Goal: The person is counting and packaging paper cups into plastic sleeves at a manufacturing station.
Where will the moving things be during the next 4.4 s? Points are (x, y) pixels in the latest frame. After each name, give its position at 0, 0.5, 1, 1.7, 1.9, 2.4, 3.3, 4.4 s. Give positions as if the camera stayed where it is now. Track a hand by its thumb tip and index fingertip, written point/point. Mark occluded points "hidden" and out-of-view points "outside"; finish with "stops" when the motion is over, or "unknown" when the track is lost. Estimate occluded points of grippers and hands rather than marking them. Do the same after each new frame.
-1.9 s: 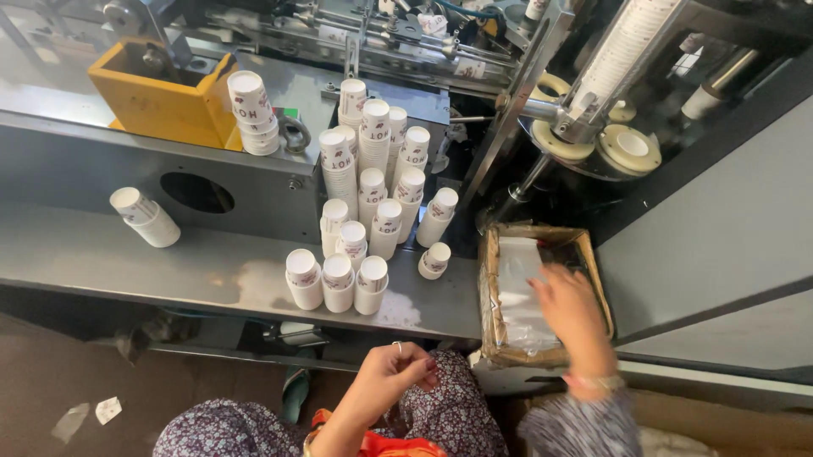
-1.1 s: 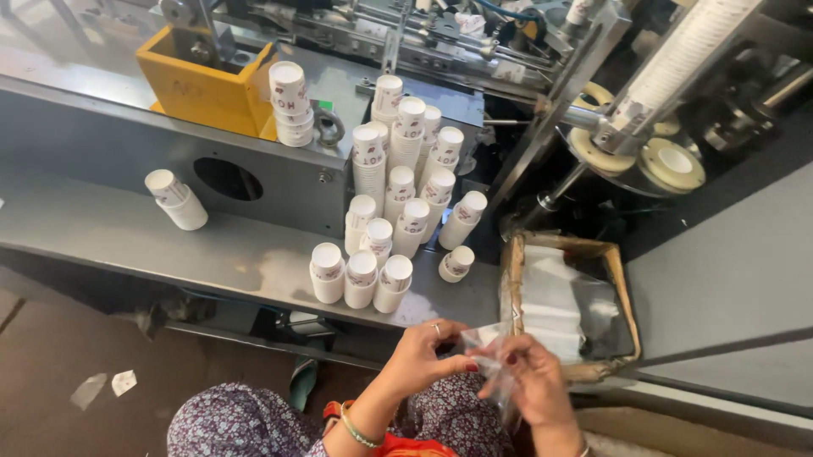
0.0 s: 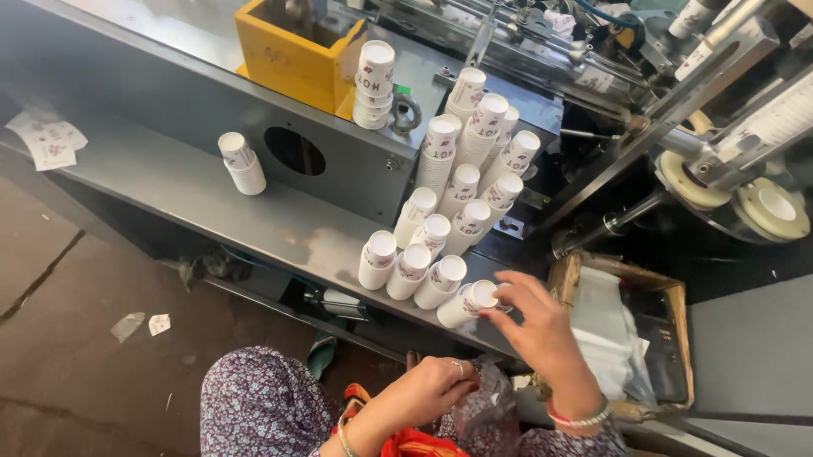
stack of white paper cups: (466, 305) (465, 303) (465, 303) (465, 303) (475, 300) (461, 394) outside hidden
clear plastic sleeve: (486, 400) (487, 421) (495, 407) (557, 347) (547, 289) (461, 385) outside hidden
left hand: (474, 386)/(468, 384) (473, 383)/(472, 382) (463, 357)/(471, 353) (462, 327)/(467, 328) (455, 322)/(460, 316) (450, 333)/(453, 328) (473, 368)/(476, 371) (502, 357)/(511, 359)
right hand: (487, 315)/(499, 295) (515, 398)/(510, 401) (506, 378)/(501, 380) (513, 313)/(512, 307) (492, 294)/(492, 289) (475, 334)/(475, 332) (637, 453)/(638, 443) (555, 445)/(524, 446)

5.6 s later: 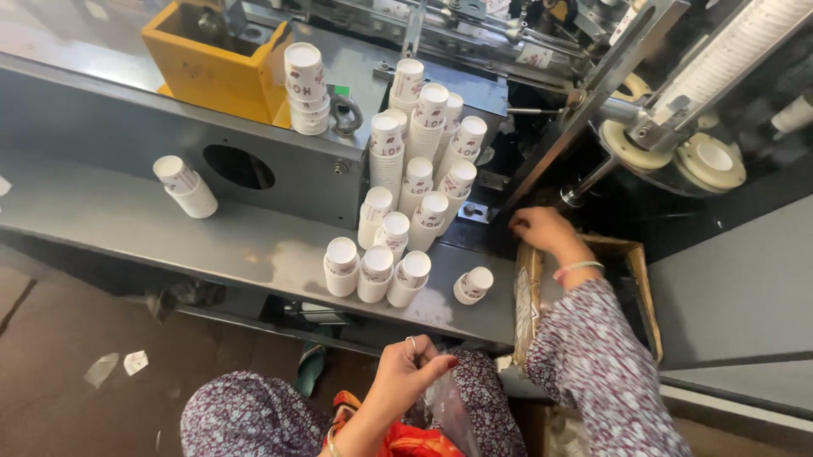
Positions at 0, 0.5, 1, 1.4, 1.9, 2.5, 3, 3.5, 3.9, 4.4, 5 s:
stack of white paper cups: (408, 278) (408, 278) (408, 278) (408, 278) (408, 278) (408, 278) (408, 278) (408, 278) (413, 318) (445, 419) (611, 442)
clear plastic sleeve: (450, 409) (478, 409) (490, 406) (459, 395) (478, 402) (483, 413) (469, 407) (454, 325) (414, 312) (445, 408) (607, 438)
left hand: (453, 361)/(433, 372) (460, 353)/(441, 368) (455, 355)/(452, 359) (436, 338)/(434, 359) (454, 366)/(461, 360) (430, 352)/(440, 358) (436, 359)/(432, 387) (406, 323)/(414, 325) (388, 329)/(393, 328) (444, 371)/(451, 359) (326, 279)/(326, 279)
right hand: (518, 229)/(513, 224) (478, 377)/(469, 376) (512, 388)/(494, 364) (499, 362)/(480, 371) (488, 367)/(474, 365) (488, 360)/(483, 373) (465, 372)/(468, 376) (456, 291)/(458, 287) (425, 306)/(417, 294) (465, 358)/(460, 351) (597, 416)/(599, 409)

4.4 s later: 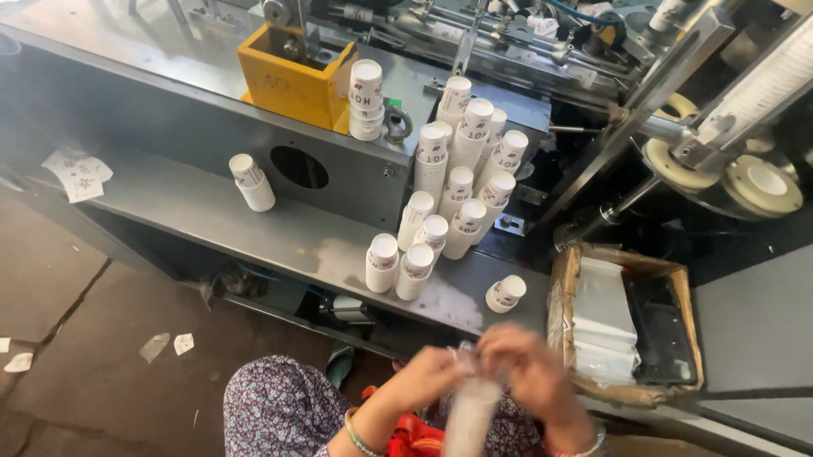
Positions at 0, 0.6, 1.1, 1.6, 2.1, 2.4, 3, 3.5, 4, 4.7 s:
stack of white paper cups: (469, 419) outside hidden hidden hidden hidden hidden hidden hidden hidden
stack of white paper cups: (465, 227) (465, 227) (465, 227) (465, 227) (465, 227) (457, 265) (442, 286) (442, 286) (447, 306) (477, 400)
clear plastic sleeve: (470, 409) outside hidden hidden hidden hidden hidden hidden hidden hidden
clear plastic sleeve: hidden hidden (604, 298) (555, 367) (484, 400) (465, 400) (479, 388) (483, 372) (480, 292) (482, 385)
left hand: (470, 373)/(477, 363) (360, 277)/(361, 279) (357, 286)/(356, 276) (487, 338)/(493, 332) (453, 341)/(444, 354) (451, 366)/(446, 366) (451, 348)/(457, 329) (496, 415)/(488, 408) (424, 313)/(428, 311) (479, 382)/(487, 369)
right hand: (492, 361)/(487, 352) (628, 440)/(630, 434) (583, 310)/(589, 301) (570, 364)/(566, 362) (482, 248)/(487, 238) (466, 262)/(475, 242) (483, 367)/(478, 362) (473, 337)/(474, 340) (472, 298)/(462, 279) (505, 333)/(505, 328)

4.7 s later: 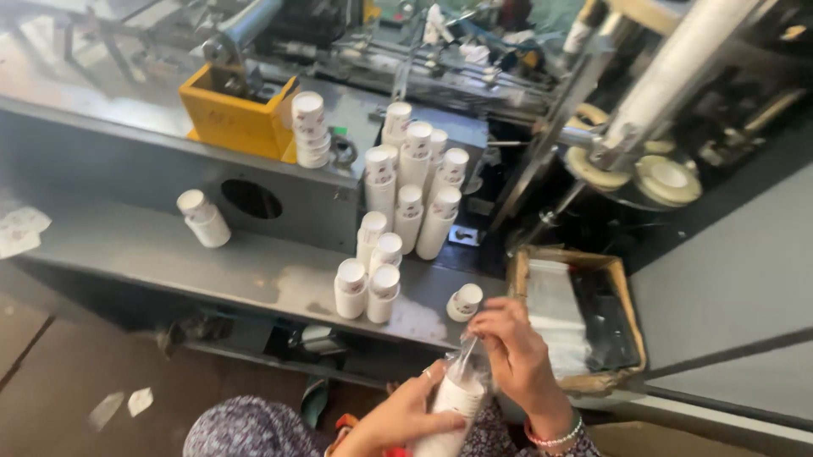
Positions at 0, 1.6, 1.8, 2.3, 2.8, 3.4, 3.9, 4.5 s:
long stack of white paper cups: hidden outside (638, 188) (462, 327) (448, 305) (440, 293) (507, 278) (425, 302)
left hand: (451, 395)/(459, 381) (450, 310)/(447, 308) (441, 297)/(450, 301) (397, 353)/(385, 334) (410, 340)/(398, 326) (409, 323)/(411, 337) (428, 328)/(421, 335) (399, 327)/(401, 335)
right hand: (470, 343)/(469, 339) outside (588, 270)/(607, 208) (520, 320)/(517, 295) (433, 327)/(438, 289) (426, 319)/(436, 297) (477, 300)/(494, 273) (415, 328)/(435, 303)

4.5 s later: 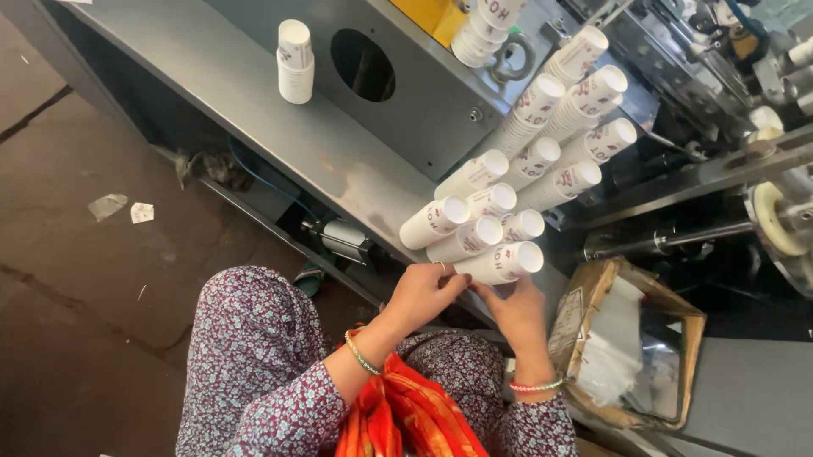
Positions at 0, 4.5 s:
left hand: (466, 278)/(459, 284) outside
right hand: (475, 284)/(503, 268) outside

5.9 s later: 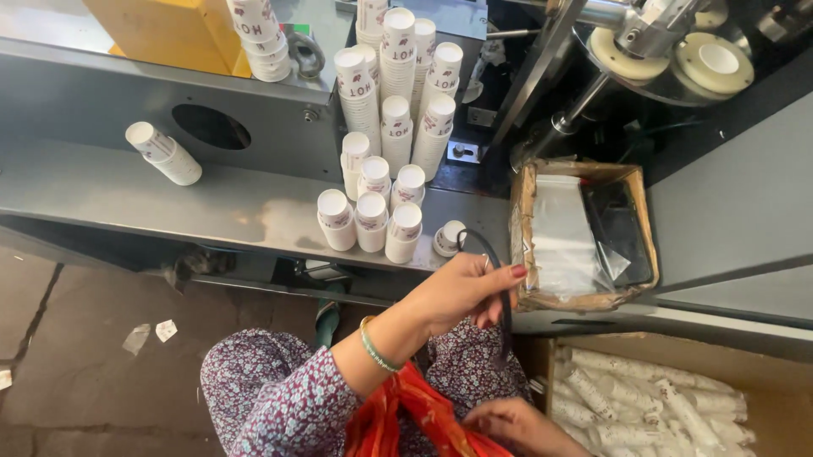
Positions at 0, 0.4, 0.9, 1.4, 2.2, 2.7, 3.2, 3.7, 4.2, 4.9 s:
black rubber belt loop: (495, 279) (515, 252) (540, 216) (544, 138) hidden hidden hidden hidden hidden hidden
clear plastic sleeve: hidden hidden hidden hidden hidden hidden (547, 242) (485, 339) (484, 348) (488, 341)
left hand: (519, 270)/(508, 305) (537, 221)/(541, 259) (494, 194)/(498, 221) (439, 266)/(447, 286) (434, 313)/(437, 327) (429, 322)/(432, 333) (417, 416)/(416, 426) (465, 312)/(472, 303) (430, 314)/(443, 299) (423, 302)/(432, 302)
right hand: (486, 418)/(472, 416) (548, 305)/(558, 278) (562, 201)/(561, 194) (546, 125)/(546, 122) (492, 269)/(494, 256) (546, 159)/(542, 156) (549, 230)/(552, 227) (501, 340)/(492, 336) (475, 324)/(472, 316) (459, 268)/(457, 273)

